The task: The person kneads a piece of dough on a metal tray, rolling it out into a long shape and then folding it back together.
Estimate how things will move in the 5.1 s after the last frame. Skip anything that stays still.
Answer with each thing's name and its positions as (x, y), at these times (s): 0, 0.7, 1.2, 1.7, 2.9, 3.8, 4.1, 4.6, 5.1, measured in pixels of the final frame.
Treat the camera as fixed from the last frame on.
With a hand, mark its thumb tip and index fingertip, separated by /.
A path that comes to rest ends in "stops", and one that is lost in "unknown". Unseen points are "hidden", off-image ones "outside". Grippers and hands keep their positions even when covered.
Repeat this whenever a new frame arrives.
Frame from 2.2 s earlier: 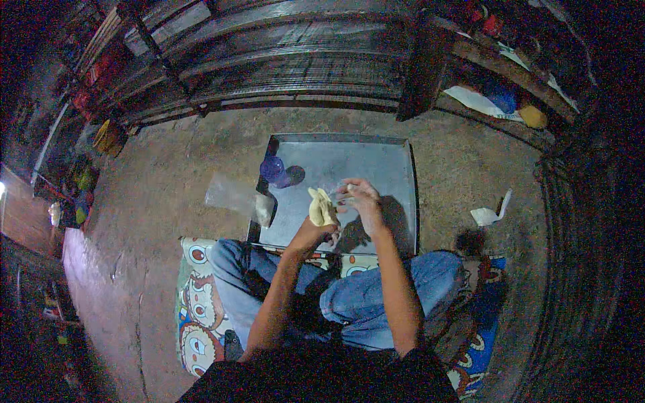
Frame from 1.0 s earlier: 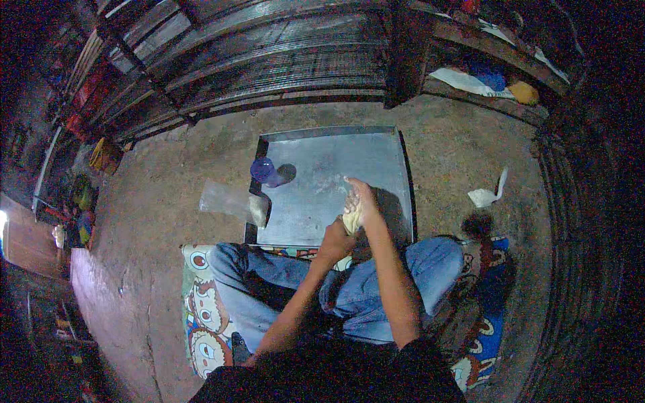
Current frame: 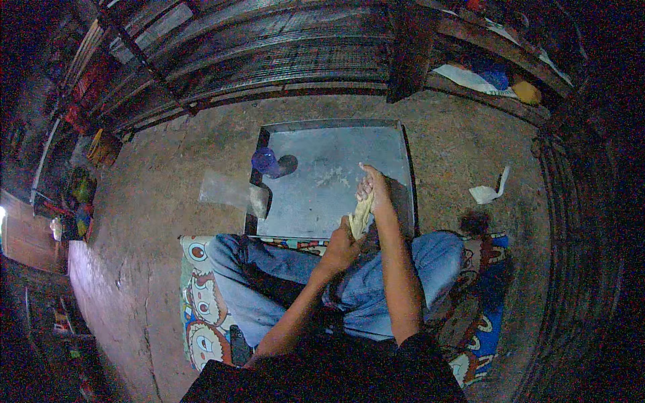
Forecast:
pale yellow dough: (360, 217) (361, 218) (361, 221) (361, 222) (323, 233) (317, 210) (334, 202) (366, 205) (360, 191)
left hand: (364, 239)/(352, 224) (364, 245)/(354, 231) (365, 248)/(356, 231) (366, 250)/(358, 233) (313, 219)/(329, 223) (307, 213)/(320, 210) (324, 217)/(343, 228) (322, 218)/(333, 217) (321, 223)/(329, 220)
right hand: (364, 164)/(375, 183) (364, 162)/(376, 182) (369, 162)/(377, 183) (371, 162)/(377, 182) (311, 210)/(305, 200) (329, 202)/(325, 201) (341, 190)/(333, 190) (365, 183)/(366, 192) (370, 181)/(359, 179)

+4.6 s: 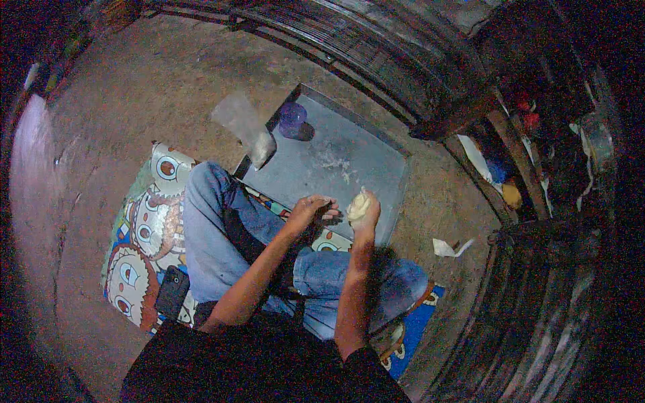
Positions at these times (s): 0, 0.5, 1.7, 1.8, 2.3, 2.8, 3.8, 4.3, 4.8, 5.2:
pale yellow dough: (358, 208) (362, 193) (323, 201) (318, 200) (301, 204) (336, 198) (332, 206) (332, 199) (323, 199) (325, 201)
left hand: (327, 200)/(334, 204) (319, 203)/(326, 204) (330, 210)/(326, 181) (330, 207)/(325, 183) (304, 180)/(303, 190) (326, 191)/(336, 188) (317, 193)/(323, 191) (326, 202)/(324, 193) stops
right hand: (368, 189)/(363, 196) (376, 190)/(366, 183) (327, 201)/(329, 193) (328, 201)/(325, 192) (345, 196)/(337, 197) (341, 193)/(347, 188) (343, 194)/(343, 193) (335, 201)/(340, 193) (335, 203)/(339, 195) (327, 206)/(330, 197)

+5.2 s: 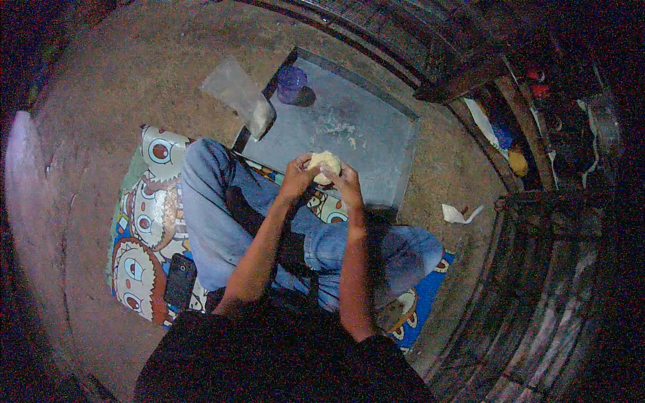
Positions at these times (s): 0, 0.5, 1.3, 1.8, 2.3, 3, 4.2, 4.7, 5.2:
pale yellow dough: (324, 167) (320, 167) (317, 157) (320, 153) (325, 166) (327, 175) (327, 186) (337, 179) (316, 156)
left hand: (323, 166)/(322, 157) (312, 155)/(316, 157) (317, 160)/(314, 149) (318, 160)/(318, 146) (324, 169)/(320, 158) (322, 163)/(321, 161) (335, 188)/(329, 195) (345, 188)/(334, 189) (317, 157)/(320, 162)
right hand: (325, 172)/(328, 162) (325, 167)/(328, 162) (324, 166)/(326, 165) (320, 171)/(324, 161) (334, 161)/(334, 168) (339, 160)/(338, 163) (338, 158)/(340, 177) (356, 156)/(349, 169) (327, 166)/(323, 170)

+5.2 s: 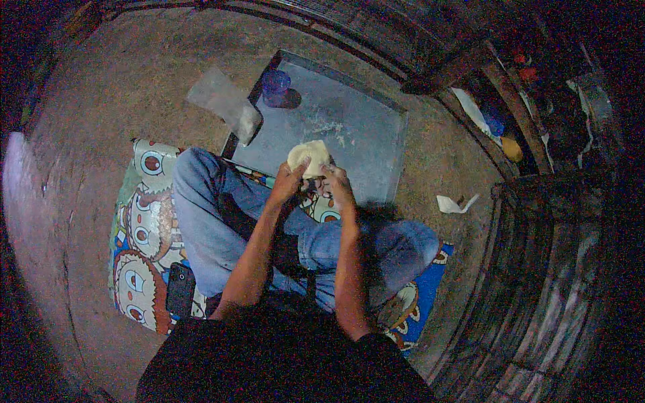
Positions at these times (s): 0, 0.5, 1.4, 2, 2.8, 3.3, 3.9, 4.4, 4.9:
pale yellow dough: (308, 158) (309, 157) (309, 157) (307, 163) (314, 171) (312, 172) (313, 171) (324, 177) (318, 190)
left hand: (309, 158)/(312, 163) (308, 158)/(314, 166) (306, 161)/(308, 157) (298, 155)/(305, 155) (300, 151)/(315, 163) (294, 151)/(311, 160) (313, 165)/(315, 169) (315, 165)/(322, 174) (319, 168)/(315, 177)
right hand: (321, 167)/(317, 171) (316, 169)/(318, 167) (307, 169)/(312, 162) (303, 179)/(312, 163) (318, 164)/(323, 160) (315, 167)/(319, 166) (324, 161)/(328, 162) (338, 157)/(340, 165) (324, 160)/(329, 166)

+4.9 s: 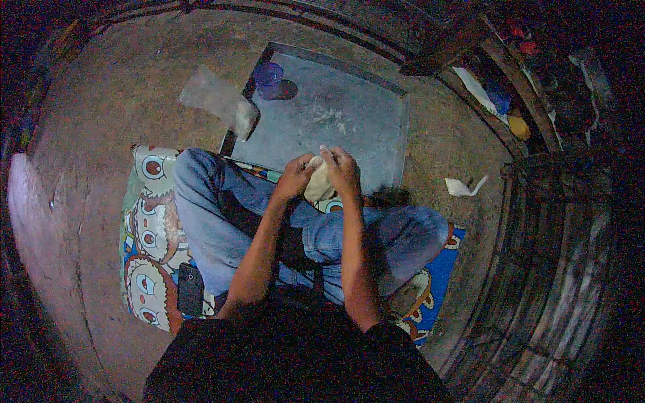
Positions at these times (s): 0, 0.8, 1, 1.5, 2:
left hand: (318, 160)/(315, 168) (318, 158)/(318, 168) (302, 149)/(323, 161) (310, 156)/(312, 172) (319, 157)/(320, 162)
right hand: (323, 151)/(329, 157) (336, 141)/(338, 165) (335, 144)/(341, 164) (331, 146)/(339, 167) (340, 144)/(341, 167)

